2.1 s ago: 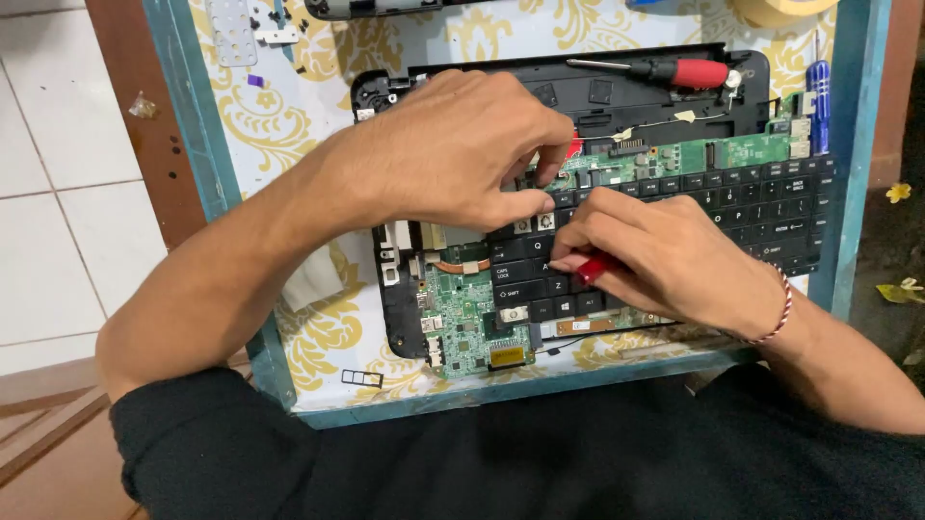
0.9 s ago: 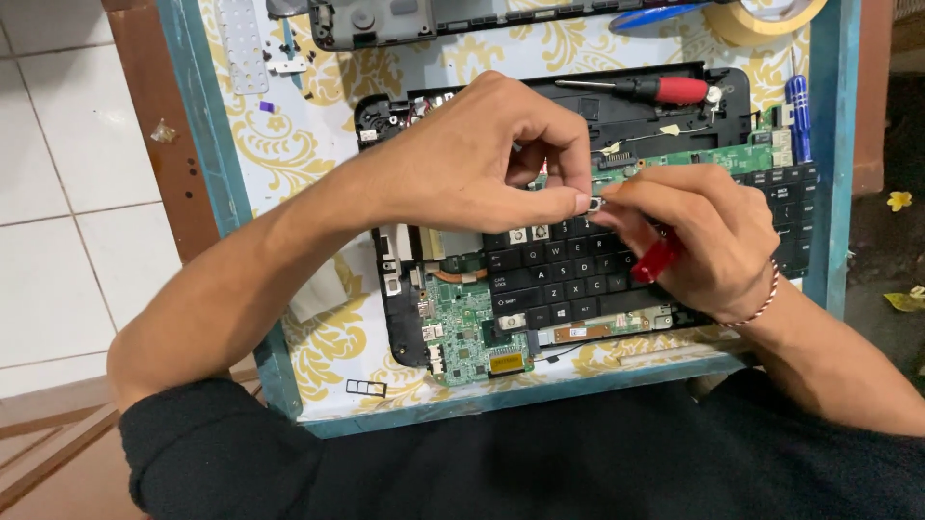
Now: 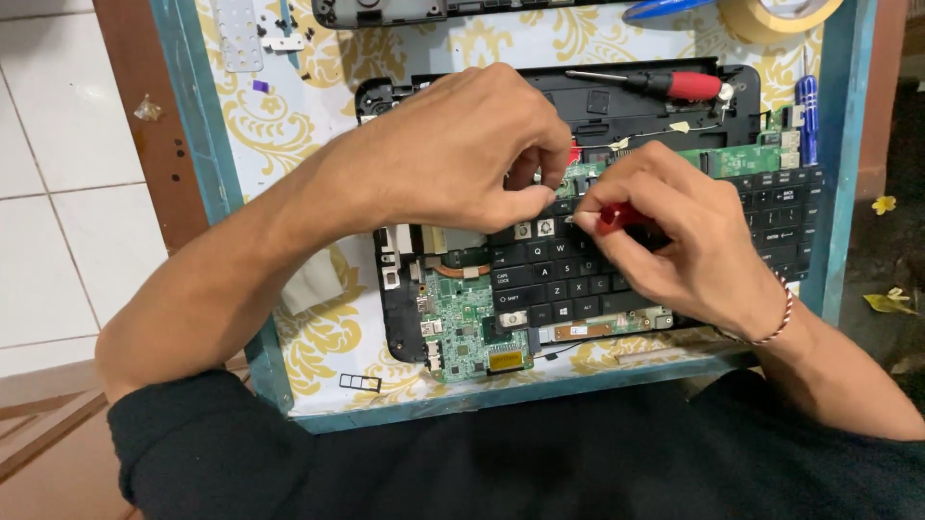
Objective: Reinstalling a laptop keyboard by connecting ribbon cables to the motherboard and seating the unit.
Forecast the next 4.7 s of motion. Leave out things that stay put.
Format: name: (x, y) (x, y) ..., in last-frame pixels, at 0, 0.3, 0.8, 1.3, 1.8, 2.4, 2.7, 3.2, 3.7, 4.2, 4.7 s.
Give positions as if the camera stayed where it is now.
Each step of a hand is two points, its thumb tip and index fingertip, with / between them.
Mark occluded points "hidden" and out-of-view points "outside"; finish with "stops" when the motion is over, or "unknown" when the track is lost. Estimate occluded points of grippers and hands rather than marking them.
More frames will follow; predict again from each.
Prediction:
translucent red-handled screwdriver: (617, 218) (593, 223) (587, 220) (583, 223) (577, 232) (619, 210) (682, 188) (647, 171) (642, 172) stops
small white key hinge clip: (571, 220) (552, 227) (545, 227) (542, 228) (542, 227) (544, 227) stops
left hand: (536, 184)/(529, 196) (519, 199)/(518, 202) (523, 211)/(529, 197) (524, 209)/(522, 198) (522, 209)/(521, 195) (528, 211)/(523, 197) (544, 222)/(520, 198) stops
right hand: (588, 212)/(587, 209) (569, 226)/(566, 223) (566, 226)/(563, 226) (566, 231)/(560, 227) (560, 235)/(565, 218) (596, 198)/(596, 198) (708, 146)/(642, 180) (605, 178)/(619, 175) (597, 180)/(612, 179) (598, 177)/(611, 179) (590, 186)/(604, 182)

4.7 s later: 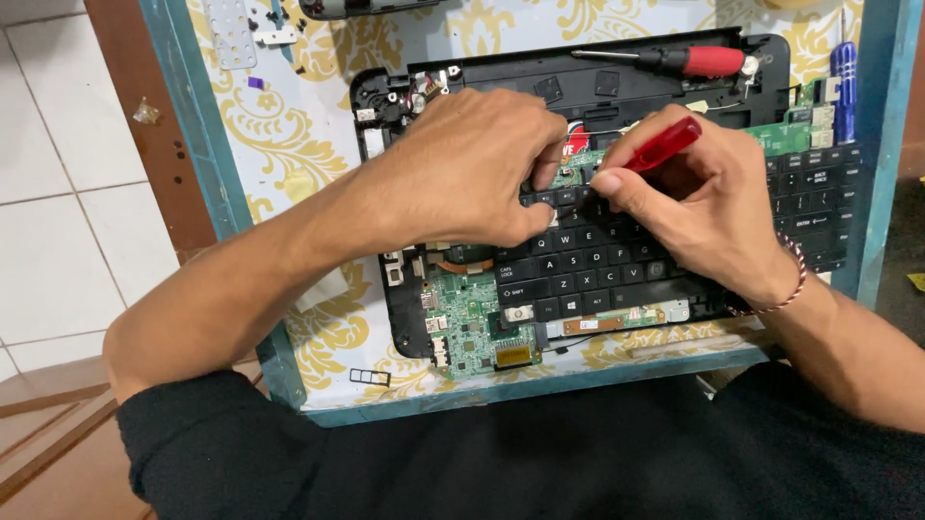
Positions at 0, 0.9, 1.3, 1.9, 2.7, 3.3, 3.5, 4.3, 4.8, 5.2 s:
translucent red-handled screwdriver: (645, 157) (641, 153) (644, 154) (648, 160) (654, 184) (654, 175) (655, 173) (639, 187) (634, 186) (640, 178)
left hand: (550, 213)/(534, 190) (537, 209)/(535, 188) (529, 199)/(540, 191) (539, 218)/(541, 194) (554, 223)/(536, 198) (543, 214)/(542, 189) (543, 215)/(540, 191) (531, 209)/(534, 190) stops
right hand: (593, 176)/(608, 172) (591, 173)/(605, 174) (593, 172)/(607, 176) (595, 175)/(613, 180) (593, 201)/(608, 196) (596, 182)/(618, 197) (598, 182)/(615, 190) (584, 201)/(595, 201) (581, 200)/(590, 200) (584, 190)/(593, 191)

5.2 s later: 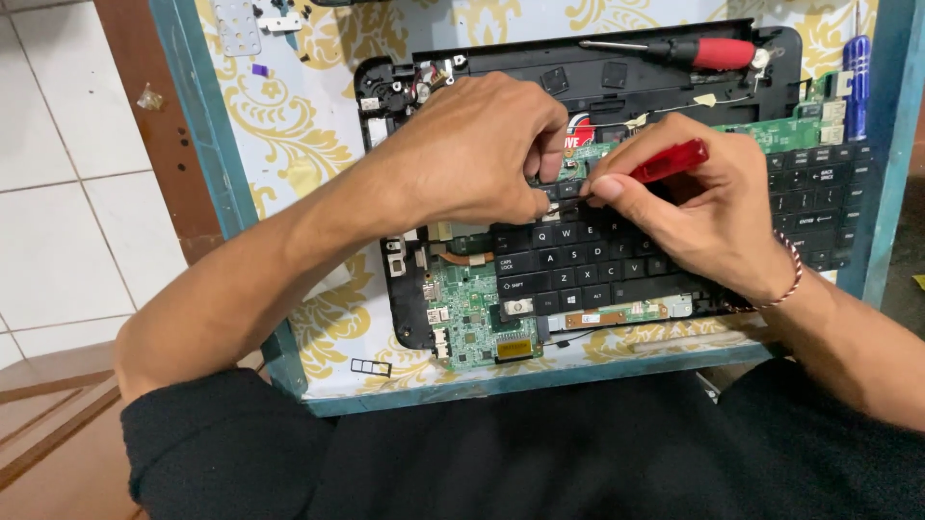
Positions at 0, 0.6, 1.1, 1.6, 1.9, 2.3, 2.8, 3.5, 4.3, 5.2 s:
translucent red-handled screwdriver: (649, 169) (650, 171) (663, 163) (659, 171) (658, 167) (653, 173) (658, 167) (664, 160) (711, 149) (664, 200)
right hand: (592, 181)/(601, 182) (590, 187)/(601, 185) (610, 173)/(619, 174) (599, 182)/(612, 183) (600, 177)/(615, 181) (593, 186)/(611, 188) (601, 175)/(615, 180) (610, 169)/(620, 170) (656, 154)/(663, 159) (617, 209)/(622, 179)

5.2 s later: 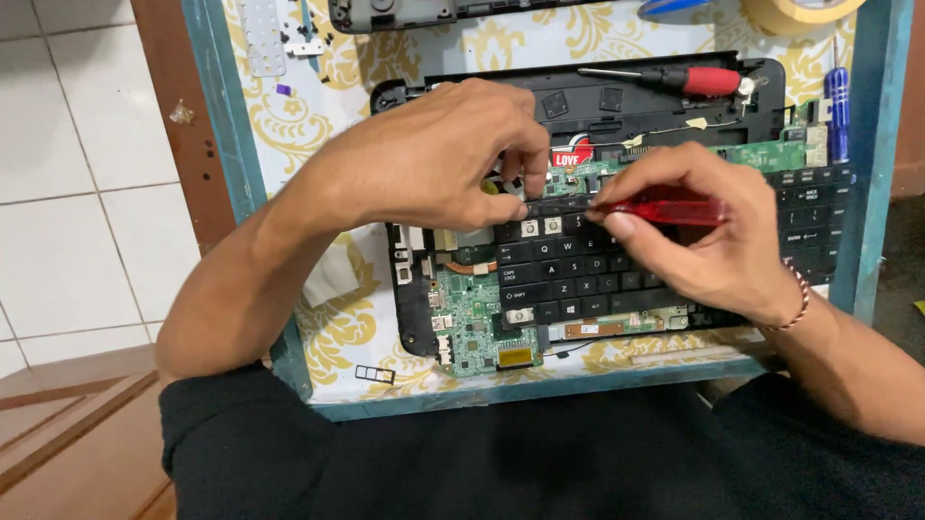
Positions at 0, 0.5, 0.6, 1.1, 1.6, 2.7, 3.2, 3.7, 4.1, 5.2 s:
translucent red-handled screwdriver: (653, 211) (638, 216) (637, 216) (615, 229) (616, 228) (632, 222) stops
left hand: (520, 208)/(523, 197) (516, 206)/(512, 200) (516, 206)/(512, 197) (510, 202)/(510, 191) (511, 206)/(513, 196) (507, 191)/(522, 196) (512, 197)/(522, 198) (514, 201)/(519, 194) stops
right hand: (610, 219)/(614, 191) (591, 220)/(600, 213) (589, 220)/(598, 215) (577, 234)/(582, 225) (577, 232)/(584, 226) (585, 224)/(595, 222) stops

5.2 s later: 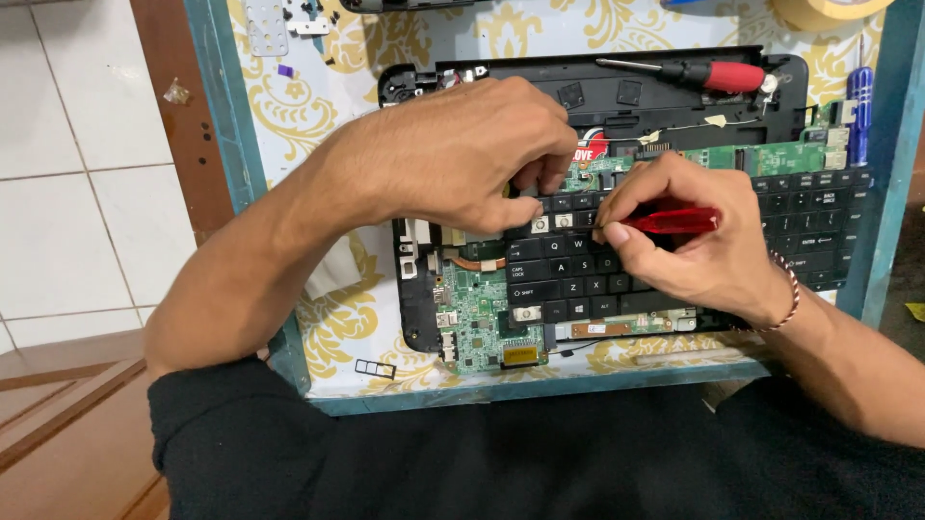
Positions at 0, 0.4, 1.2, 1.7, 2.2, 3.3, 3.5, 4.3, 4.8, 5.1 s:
translucent red-handled screwdriver: (655, 222) (655, 223) (651, 221) (651, 221) (681, 210) (760, 121) (761, 125) (750, 168) (753, 176) (739, 187)
black keycap: (571, 94) (571, 94) (571, 94) (571, 94) (571, 94) hidden hidden (694, 151) (687, 156) (679, 162)
left hand: (532, 200)/(536, 192) (529, 202)/(534, 189) (524, 203)/(529, 192) (526, 206)/(534, 187) (526, 206)/(535, 188) (565, 98)/(563, 80) (606, 84)/(597, 91) (689, 146)/(646, 164) (680, 181)/(647, 184) (682, 192)/(641, 188)
right hand: (605, 224)/(616, 222) (605, 226)/(616, 221) (601, 224)/(613, 219) (603, 221)/(613, 219) (631, 211)/(635, 201) (726, 105)/(710, 92) (725, 110)/(703, 92) (674, 170)/(702, 128) (663, 202)/(701, 136) (652, 180)/(691, 140)

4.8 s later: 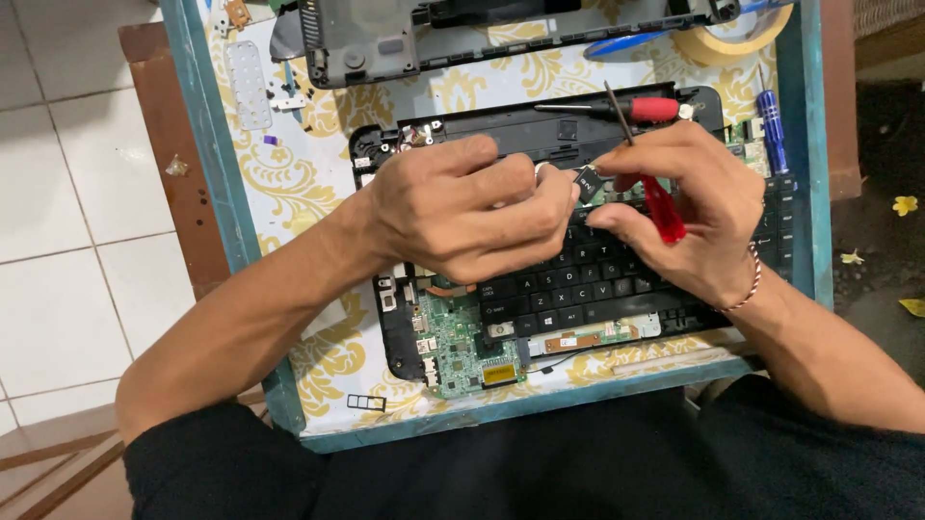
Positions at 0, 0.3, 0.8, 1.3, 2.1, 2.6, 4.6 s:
translucent red-handled screwdriver: (653, 192) (646, 202) (630, 205) (630, 266) (633, 177) (566, 135) (548, 125)
black keycap: (588, 181) (586, 186) (583, 177) (584, 207) (550, 138) (527, 106) (533, 97)
left hand: (570, 201)/(554, 206) (576, 210)/(552, 210) (560, 173)/(563, 179) (569, 197)/(558, 199) (562, 157)/(547, 136) (544, 117)/(530, 95) (527, 103)/(534, 83)
right hand: (586, 221)/(608, 164) (577, 203)/(602, 168) (582, 189)/(606, 164) (595, 210)/(597, 203) (626, 142)/(631, 129) (599, 139)/(585, 114) unknown

